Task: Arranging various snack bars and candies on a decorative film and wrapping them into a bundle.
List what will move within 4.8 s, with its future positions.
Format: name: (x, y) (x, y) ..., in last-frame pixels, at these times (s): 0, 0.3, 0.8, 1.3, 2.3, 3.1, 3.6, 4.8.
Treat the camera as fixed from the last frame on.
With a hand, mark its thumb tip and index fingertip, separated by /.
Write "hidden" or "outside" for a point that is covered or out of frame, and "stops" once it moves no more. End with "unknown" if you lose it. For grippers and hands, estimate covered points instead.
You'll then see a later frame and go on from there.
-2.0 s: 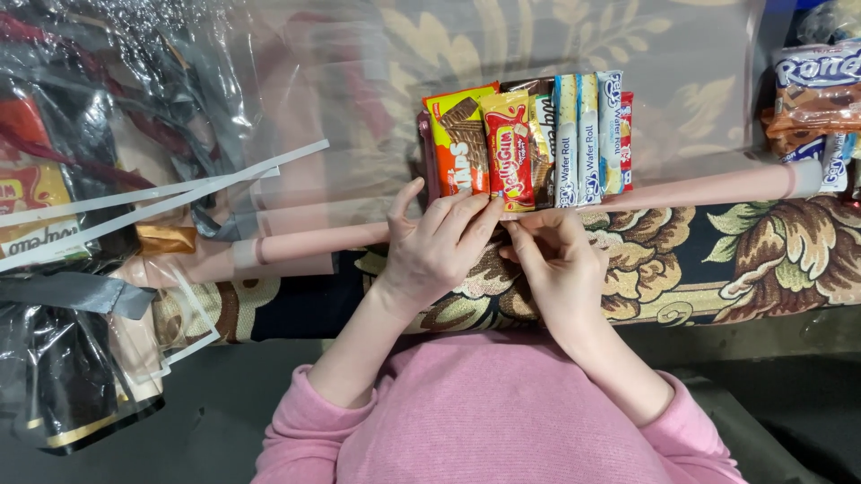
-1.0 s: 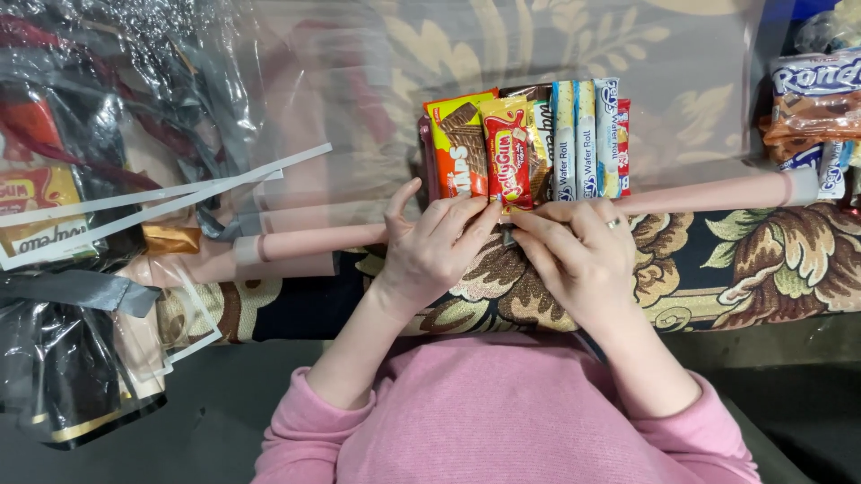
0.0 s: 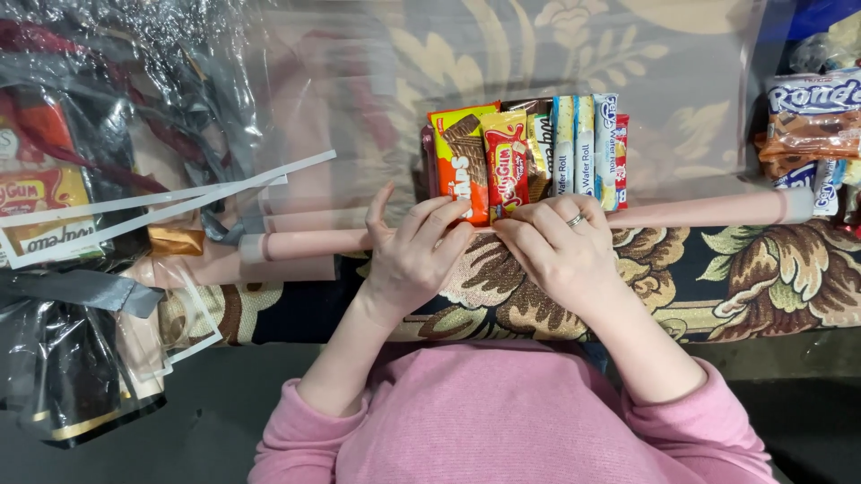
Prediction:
translucent pink wrapping film: (509, 120) (510, 119) (509, 103) (501, 95) (527, 113) (572, 75) (759, 101) (501, 184)
bundle of snack bars and candies: (527, 160) (527, 160) (527, 160) (527, 160) (553, 127) (614, 85) (706, 13) (509, 78)
left hand: (473, 227)/(466, 230) (477, 229)/(473, 224) (474, 229)/(463, 225) (348, 179)/(319, 129) (469, 206)/(468, 181) (528, 123)/(530, 102) outside (512, 141)/(486, 154)
right hand: (497, 225)/(500, 227) (494, 239)/(498, 204) (533, 89)/(523, 51) outside (642, 51)/(660, 38) (703, 6)/(744, 3) outside (638, 358)/(616, 331)

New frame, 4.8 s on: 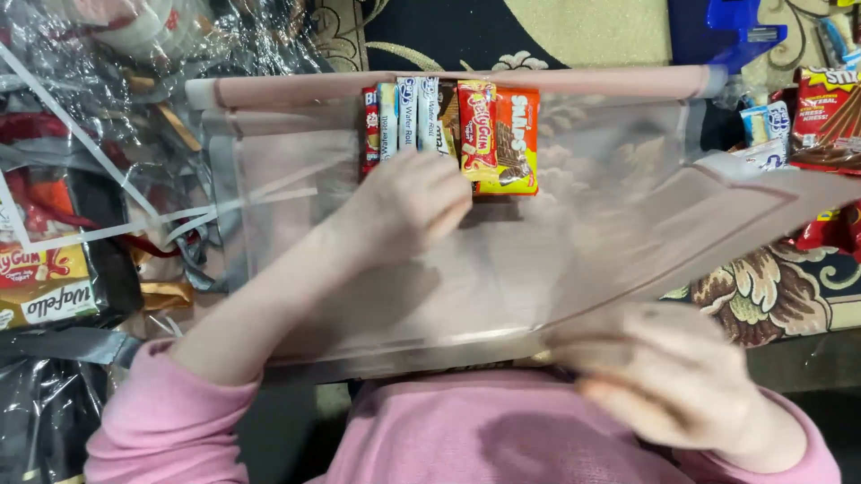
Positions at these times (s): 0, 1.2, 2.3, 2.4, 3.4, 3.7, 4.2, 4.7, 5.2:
translucent pink wrapping film: (464, 222) (459, 224) (476, 214) (480, 212) (471, 226) (471, 226) (471, 226) (462, 203) (465, 184)
Rondo snack packet: (738, 155) (738, 155) (738, 155) (738, 155) (749, 185) (852, 168) (817, 176) stops
left hand: (465, 185)/(444, 197) (315, 90)/(332, 89) (467, 67)/(460, 81) (471, 70)/(474, 66) (548, 303)/(573, 252) (543, 322)/(559, 262) (457, 369)/(465, 305) (280, 327)/(293, 304) (254, 258)/(260, 260)
right hand: (576, 372)/(558, 349) (540, 79)/(557, 78) (500, 64)/(498, 65) (534, 85)/(525, 55) (760, 177)/(780, 173) (843, 160)/outside (494, 359)/(483, 307) (670, 290)/(635, 264) (682, 208)/(689, 227)

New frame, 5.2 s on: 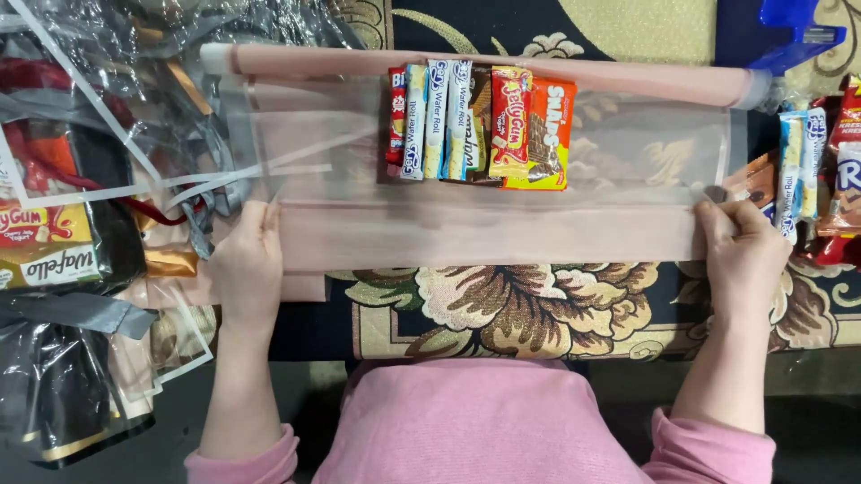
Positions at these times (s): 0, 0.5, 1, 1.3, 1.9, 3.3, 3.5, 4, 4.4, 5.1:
translucent pink wrapping film: (487, 164) (484, 161) (489, 156) (489, 159) (487, 155) (487, 138) (489, 137) (487, 131) (491, 124) (484, 122)
left hand: (260, 225)/(267, 227) (426, 242)/(436, 209) (466, 270)/(475, 210) (452, 255)/(449, 194) (361, 221)/(321, 168) (317, 204)/(329, 202) (365, 221)/(346, 211) (384, 206)/(376, 192) (378, 177)/(385, 181) (380, 167)/(383, 176)
right hand: (705, 206)/(710, 225) (691, 195)/(712, 211) (494, 275)/(488, 225) (552, 256)/(550, 194) (667, 191)/(692, 147) (616, 196)/(615, 186) (592, 215)/(600, 191) (569, 201)/(571, 198) (557, 196)/(562, 192) (511, 189)/(514, 189)

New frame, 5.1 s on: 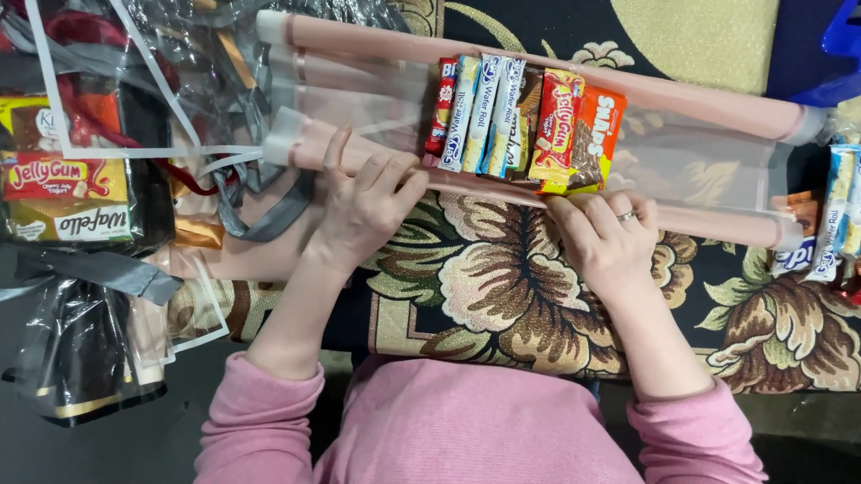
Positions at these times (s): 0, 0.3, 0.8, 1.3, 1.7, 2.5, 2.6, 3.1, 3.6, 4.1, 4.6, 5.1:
left hand: (420, 167)/(421, 176) (426, 171)/(425, 174) (432, 170)/(426, 180) (492, 180)/(502, 175) (493, 179)/(503, 182) (422, 175)/(420, 173) (427, 176)/(428, 171) (484, 191)/(490, 184) (467, 185)/(462, 194) (470, 183)/(466, 197) stops
right hand: (549, 201)/(553, 202) (551, 203)/(554, 202) (540, 202)/(540, 198) (535, 200)/(543, 195) (543, 191)/(538, 182) (548, 187)/(545, 180) (547, 188)/(545, 180) (548, 190)/(543, 180) (548, 195)/(541, 187) (525, 204)/(523, 196) (505, 197)/(509, 194) (502, 195)/(503, 190)

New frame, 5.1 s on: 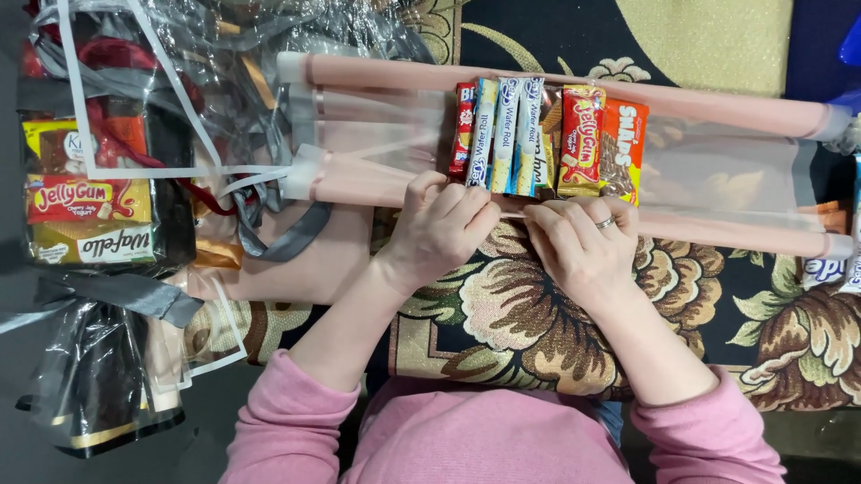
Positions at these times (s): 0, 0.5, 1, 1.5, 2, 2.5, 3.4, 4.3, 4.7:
left hand: (492, 195)/(486, 211) (495, 190)/(498, 201) (465, 189)/(467, 194) (479, 189)/(483, 191) (510, 189)/(517, 192) stops
right hand: (529, 211)/(530, 206) (533, 203)/(526, 197) (535, 199)/(528, 199) (531, 200)/(528, 199) (532, 199)/(532, 196) (542, 204)/(543, 197) outside outside outside

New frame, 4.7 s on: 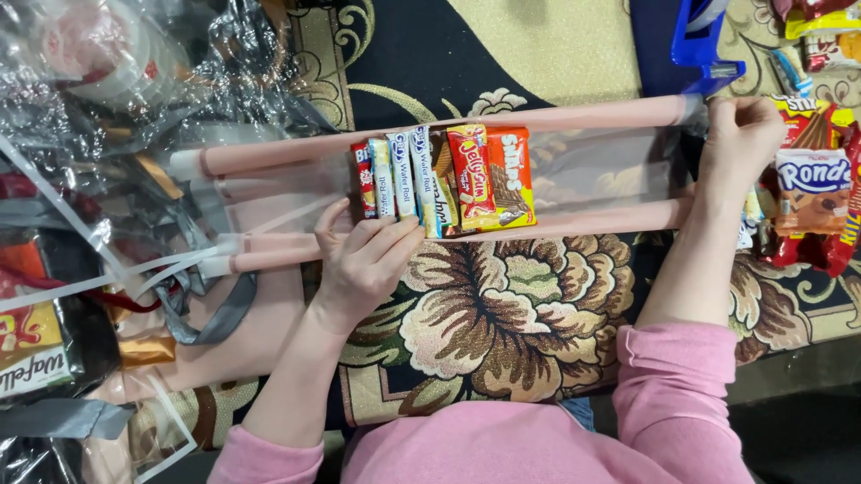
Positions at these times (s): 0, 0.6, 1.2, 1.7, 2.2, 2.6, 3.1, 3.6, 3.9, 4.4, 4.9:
piece of clear tape: (716, 89) (757, 120) (453, 244) (448, 241) (438, 237) (438, 237) (437, 240) (439, 239) (434, 239) hidden hidden
left hand: (415, 230)/(420, 232) (414, 231)/(419, 233) (417, 235)/(424, 233) (417, 230)/(428, 235) (420, 232)/(425, 230) (422, 235)/(439, 226) (423, 232)/(432, 227) (424, 233)/(432, 230) (423, 233)/(430, 231) (419, 234)/(430, 230) (380, 239)/(377, 240)
right hand: (724, 102)/(720, 111) (770, 90)/(769, 112) (468, 250)/(468, 247) (462, 249)/(459, 249) (446, 243)/(446, 245) (447, 241)/(447, 244) (440, 253)/(448, 246) (450, 244)/(464, 242) (442, 236)/(444, 232) (441, 231)/(440, 233) (436, 231)/(437, 232)

